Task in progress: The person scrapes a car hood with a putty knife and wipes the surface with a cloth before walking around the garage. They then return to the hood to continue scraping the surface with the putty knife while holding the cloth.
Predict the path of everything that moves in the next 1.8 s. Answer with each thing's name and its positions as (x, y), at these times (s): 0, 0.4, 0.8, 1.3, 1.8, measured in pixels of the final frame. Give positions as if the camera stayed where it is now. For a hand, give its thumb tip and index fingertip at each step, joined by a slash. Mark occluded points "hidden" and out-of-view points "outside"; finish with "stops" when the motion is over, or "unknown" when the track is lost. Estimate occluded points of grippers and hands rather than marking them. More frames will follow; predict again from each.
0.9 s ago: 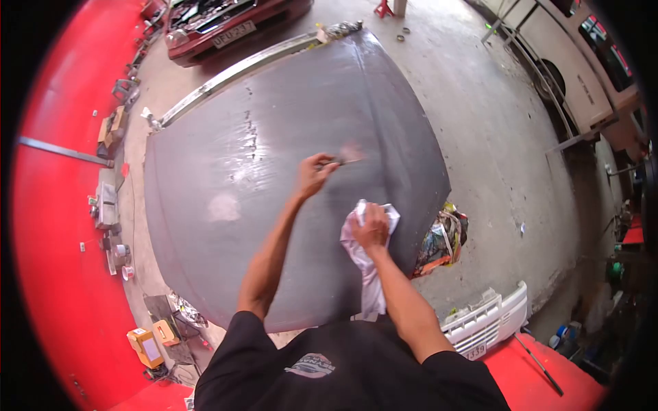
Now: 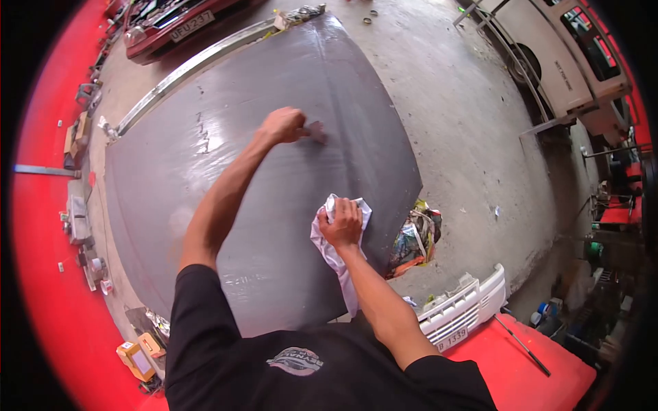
putty knife: (314, 132) (383, 138) (172, 202) (234, 149) (336, 138)
left hand: (306, 133)/(298, 130) (371, 150)/(366, 143) (167, 211)/(164, 210) (226, 156)/(220, 154) (326, 147)/(322, 141)

